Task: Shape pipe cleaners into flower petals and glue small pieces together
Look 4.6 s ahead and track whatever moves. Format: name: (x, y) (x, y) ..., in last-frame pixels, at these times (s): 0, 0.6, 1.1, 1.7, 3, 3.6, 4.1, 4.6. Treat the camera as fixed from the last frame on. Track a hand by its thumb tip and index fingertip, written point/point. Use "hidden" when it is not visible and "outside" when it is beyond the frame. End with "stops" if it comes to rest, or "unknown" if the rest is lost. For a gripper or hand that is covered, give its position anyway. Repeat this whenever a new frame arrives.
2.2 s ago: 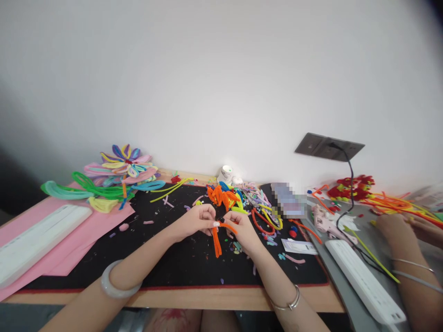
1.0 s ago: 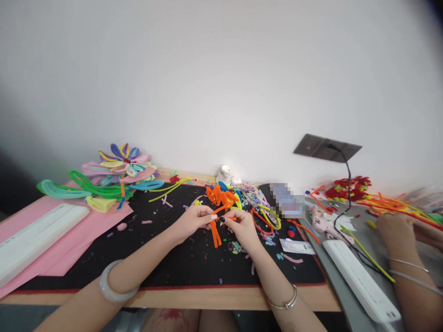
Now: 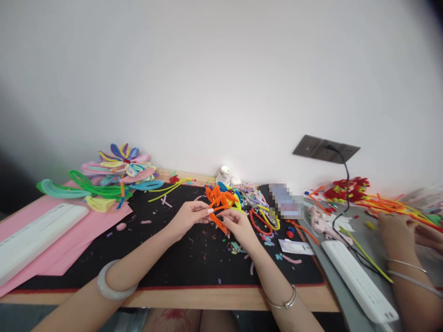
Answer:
orange pipe cleaner: (217, 219) (218, 223) (219, 221) (219, 217) (221, 227) stops
left hand: (217, 211)/(212, 213) (220, 218)/(213, 222) (221, 217)/(210, 223) (219, 215)/(209, 221) (223, 227)/(210, 230) (223, 227)/(211, 230) (224, 231)/(212, 232) (223, 224)/(211, 227)
right hand: (218, 217)/(219, 219) (219, 221)/(218, 219) (225, 210)/(227, 220) (230, 205)/(234, 218) (226, 209)/(231, 219) (222, 214)/(223, 223) (221, 224)/(220, 224) (220, 223)/(224, 225)

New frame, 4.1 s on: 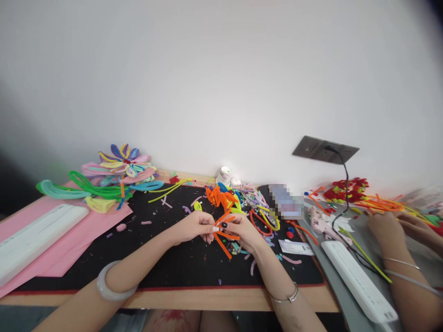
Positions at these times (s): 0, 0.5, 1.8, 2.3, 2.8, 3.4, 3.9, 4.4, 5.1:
orange pipe cleaner: (220, 233) (221, 230) (221, 222) (220, 213) (220, 217) (219, 218) (219, 225) stops
left hand: (224, 232)/(212, 232) (223, 224)/(211, 228) (219, 214)/(209, 221) (216, 208)/(209, 215) (221, 219)/(214, 224) (222, 228)/(210, 238) (223, 227)/(211, 241) (223, 218)/(219, 232) (222, 222)/(212, 234)
right hand: (221, 225)/(220, 225) (220, 224)/(224, 226) (228, 217)/(231, 220) (235, 206)/(229, 209) (223, 213)/(221, 219) (217, 219)/(220, 226) (219, 215)/(218, 224) (223, 213)/(223, 220) (223, 213)/(222, 218)

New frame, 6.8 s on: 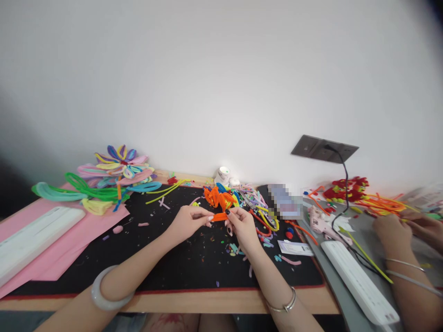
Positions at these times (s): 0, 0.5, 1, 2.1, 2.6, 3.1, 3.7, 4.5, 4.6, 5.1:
orange pipe cleaner: (219, 218) (219, 216) (215, 222) (215, 222) (215, 227) (205, 237) (216, 225) (206, 234) (212, 228) (217, 224)
left hand: (212, 217)/(214, 218) (213, 215)/(210, 217) (217, 226)/(216, 229) (215, 225)/(208, 239) (209, 226)/(207, 234) (221, 225)/(211, 239) (212, 224)/(208, 232) (220, 222)/(210, 236) (218, 222)/(207, 237) (213, 224)/(209, 233)
right hand: (225, 210)/(228, 217) (225, 210)/(228, 215) (217, 217)/(221, 223) (216, 217)/(221, 234) (218, 223)/(225, 231) (217, 220)/(223, 232) stops

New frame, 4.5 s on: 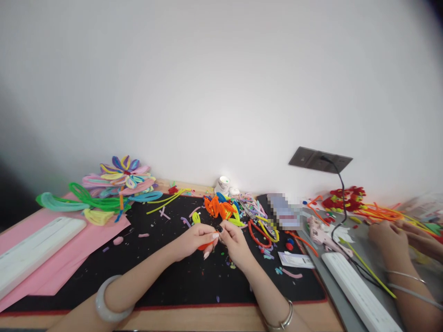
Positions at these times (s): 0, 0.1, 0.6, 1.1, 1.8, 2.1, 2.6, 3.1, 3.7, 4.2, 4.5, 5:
orange pipe cleaner: (206, 245) (212, 238) (217, 235) (205, 246) (209, 249) (206, 245) (208, 241) (209, 238) (211, 240) (220, 233) (215, 239) (206, 246)
left hand: (221, 233)/(211, 248) (219, 233)/(207, 249) (213, 235)/(209, 244) (220, 232)/(214, 247) (224, 233)/(218, 253) (220, 232)/(214, 245) (223, 229)/(216, 240) (223, 232)/(215, 235) (226, 231)/(219, 241) (218, 237)/(212, 247) (225, 233)/(216, 246) (224, 236)/(215, 251)

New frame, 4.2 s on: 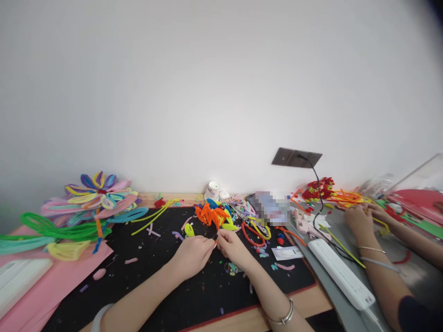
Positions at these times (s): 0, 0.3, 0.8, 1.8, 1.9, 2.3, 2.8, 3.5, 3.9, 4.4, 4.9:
orange pipe cleaner: (215, 242) (212, 249) (203, 259) hidden hidden hidden hidden hidden hidden hidden hidden
yellow pipe cleaner: (152, 220) (152, 220) (152, 220) (152, 220) (152, 220) (164, 208) (165, 205) (201, 232) (204, 234) stops
yellow pipe cleaner: (150, 217) (150, 217) (150, 217) (150, 217) (150, 217) (162, 207) (163, 206) (198, 232) stops
left hand: (214, 246)/(208, 258) (221, 241)/(213, 256) (220, 245)/(213, 262) (183, 212)/(184, 223) (180, 211)/(182, 219) (158, 215)/(161, 206) (159, 212)/(164, 204) (203, 222)/(198, 222) (210, 227)/(205, 228) (212, 231)/(208, 241) (214, 235)/(210, 244)
right hand: (213, 235)/(221, 245) (214, 235)/(222, 245) (213, 240)/(221, 253) (235, 227)/(236, 236) (235, 227)/(237, 236) (240, 221)/(242, 232) (240, 221)/(243, 232) (218, 239)/(220, 245) (212, 245)/(217, 257) (211, 241)/(217, 256) (210, 244)/(215, 256)

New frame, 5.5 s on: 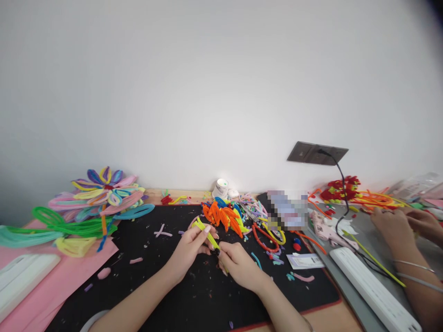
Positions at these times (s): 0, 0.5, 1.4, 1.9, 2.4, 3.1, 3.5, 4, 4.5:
yellow pipe cleaner: (211, 239) (214, 242) (205, 240) (213, 237) (221, 240) (221, 246) (221, 247) (220, 237) (221, 238)
left hand: (215, 227)/(215, 234) (217, 230)/(214, 240) (209, 225)/(203, 226) (214, 235)/(217, 235) (217, 241)/(224, 245) (220, 250)/(216, 267) (218, 250)/(220, 256) (215, 242)/(218, 234) (213, 239)/(214, 237)
right hand: (217, 251)/(223, 266) (221, 242)/(226, 259) (212, 273)/(208, 245) (219, 244)/(221, 248) (224, 233)/(226, 243) (222, 238)/(223, 240) (224, 237)/(226, 239) (227, 231)/(233, 239) (226, 231)/(232, 242)

